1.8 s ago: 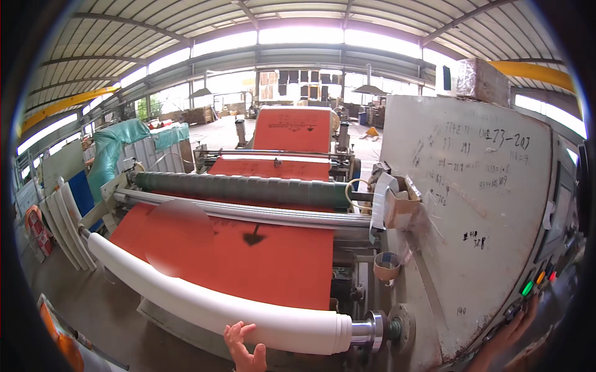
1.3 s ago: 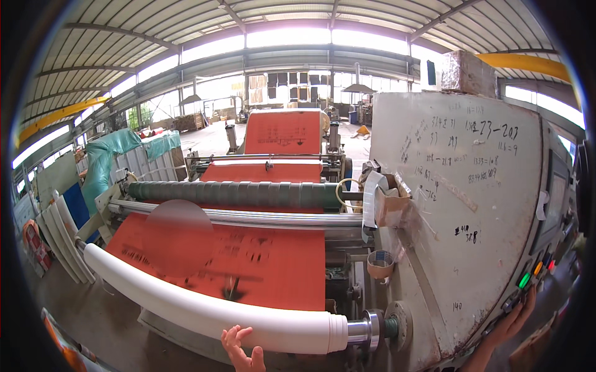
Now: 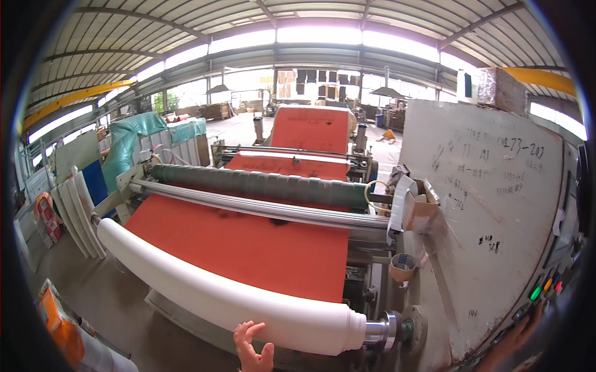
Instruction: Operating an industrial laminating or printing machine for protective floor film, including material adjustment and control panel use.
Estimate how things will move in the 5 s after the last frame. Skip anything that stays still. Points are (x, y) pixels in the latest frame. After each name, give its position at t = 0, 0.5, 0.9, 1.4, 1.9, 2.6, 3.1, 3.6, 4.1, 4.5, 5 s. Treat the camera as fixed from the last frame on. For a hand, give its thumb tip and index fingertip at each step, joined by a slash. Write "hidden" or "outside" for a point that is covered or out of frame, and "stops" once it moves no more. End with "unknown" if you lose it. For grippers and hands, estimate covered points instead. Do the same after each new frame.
left hand: (273, 344)/(259, 326) (275, 346)/(260, 328) (276, 346)/(261, 329) (276, 346)/(263, 330) (273, 346)/(259, 329) (277, 346)/(265, 328) (278, 346)/(265, 330) (272, 350)/(259, 334) (263, 352)/(239, 329) (270, 353)/(251, 332) (295, 370)/(277, 347)
right hand: (529, 317)/(539, 304) (527, 319)/(539, 305) (527, 317)/(538, 304) (527, 316)/(537, 304) (526, 319)/(537, 306) (527, 317)/(538, 306) (527, 318)/(538, 307) (525, 321)/(537, 308) (527, 316)/(539, 301) (526, 317)/(538, 305) (514, 332)/(532, 317)

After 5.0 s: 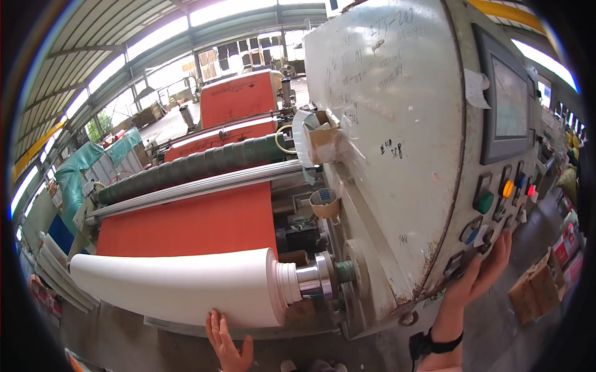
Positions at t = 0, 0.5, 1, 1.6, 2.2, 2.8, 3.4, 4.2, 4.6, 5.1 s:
large white roll of floor film: (182, 288) (188, 287) (186, 280) (181, 279) (181, 288) (195, 291) (190, 294) (164, 288) (173, 290) (187, 279)
left hand: (249, 336)/(220, 316) (180, 321)/(157, 300) (155, 299)/(141, 279) (158, 288)/(152, 270) (162, 257)/(163, 252) (163, 258)/(163, 252) (164, 305)/(153, 271) (151, 320)/(139, 284) (138, 298)/(140, 263) (136, 290)/(141, 264)
right hand: (483, 256)/(503, 235) (271, 335)/(283, 312) (257, 294)/(274, 275) (263, 288)/(274, 270) (262, 258)/(273, 247) (276, 333)/(281, 312) (232, 333)/(236, 325) (216, 318)/(221, 315) (230, 309)/(231, 307) (253, 295)/(250, 293)

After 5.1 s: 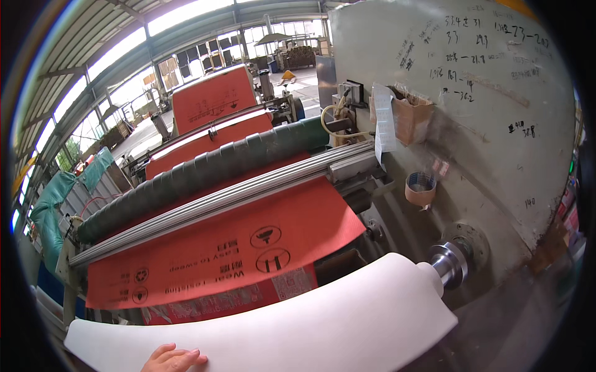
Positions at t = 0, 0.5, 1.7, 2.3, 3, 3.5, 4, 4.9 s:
large white roll of floor film: (275, 342) (256, 335) (255, 317) stops
small roll of white labels on blue backing: hidden hidden hidden hidden hidden (403, 110) (397, 83) hidden
left hand: outside/(196, 354) outside outside/(175, 348) outside/(172, 353) outside/(170, 353) unknown
right hand: (318, 317)/(311, 314) (344, 316)/(334, 313) (396, 97)/(395, 99) (396, 118)/(392, 117) (397, 118)/(390, 122) (394, 105)/(394, 108) (401, 77)/(389, 72) unknown

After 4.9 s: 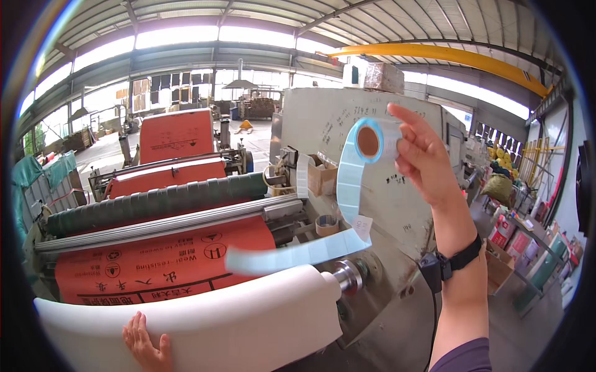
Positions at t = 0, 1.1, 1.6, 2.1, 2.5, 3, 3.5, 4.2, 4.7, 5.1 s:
small roll of white labels on blue backing: (377, 140) (465, 364) (481, 370) outside (470, 365) (464, 356) (468, 356) (478, 364) (485, 365) (491, 360)
left hand: (166, 335)/(143, 317) outside/(450, 360) outside/(484, 363) outside/(475, 364) outside/(470, 361) (472, 355)/(462, 354) (466, 365)/(462, 355) outside/(476, 358) outside/(485, 360) (487, 370)/(488, 357)
right hand: (400, 141)/(392, 110) (478, 371)/(479, 348) outside/(487, 362) outside/(487, 355) outside/(471, 358) outside outside/(473, 365) outside/(477, 358) (487, 371)/(481, 364) outside/(494, 369)

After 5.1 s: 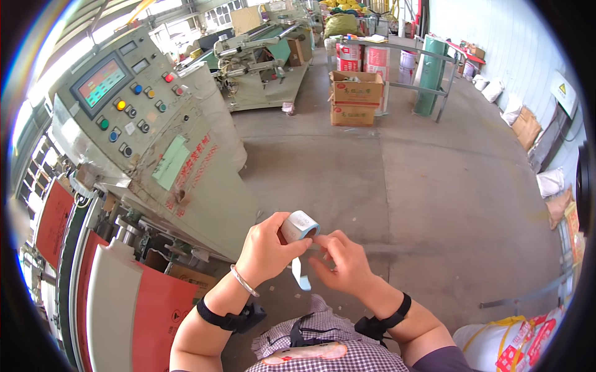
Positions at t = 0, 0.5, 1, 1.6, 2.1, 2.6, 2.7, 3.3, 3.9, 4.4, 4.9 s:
small roll of white labels on blue backing: (299, 228) (339, 188) (325, 126) (329, 84) (315, 71) (306, 56) (307, 54) (308, 39) (306, 26) (314, 22) (316, 20)
left hand: (305, 245)/(294, 224) (342, 201)/(335, 178) (319, 136)/(321, 135) (328, 88)/(326, 90) (316, 71)/(317, 74) (304, 55)/(306, 57) (307, 53)/(305, 57) (308, 39)/(308, 41) (304, 27)/(303, 28) (312, 23)/(310, 23) (314, 20)/(313, 20)
right hand: (314, 259)/(318, 240) (345, 182)/(345, 196) (328, 125)/(328, 132) (333, 86)/(333, 87) (319, 72)/(320, 74) (309, 57)/(310, 59) (310, 53)/(309, 55) (310, 40)/(310, 41) (308, 28)/(307, 24) (315, 22)/(314, 21) (318, 21)/(319, 20)

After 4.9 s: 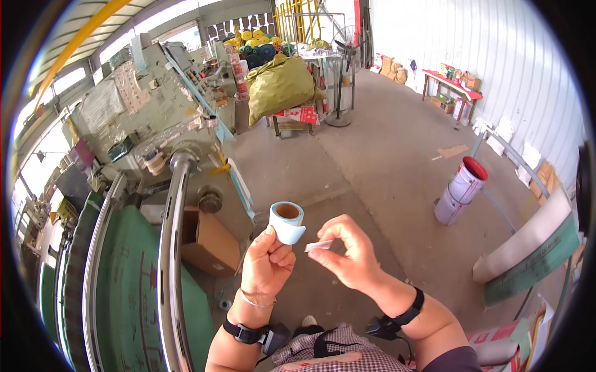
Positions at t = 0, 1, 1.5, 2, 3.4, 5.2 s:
small roll of white labels on blue backing: (287, 221) (302, 95) (309, 84) (295, 92) (295, 125) hidden
left hand: (269, 226)/(269, 240) (294, 96)/(295, 98) (303, 84)/(307, 85) (295, 93)/(297, 94) (337, 158)/(341, 162) (351, 145)/(354, 147)
right hand: (312, 252)/(326, 242) (306, 97)/(310, 97) (313, 82)/(307, 84) (302, 91)/(301, 91) (294, 124)/(295, 125) (292, 122)/(293, 122)

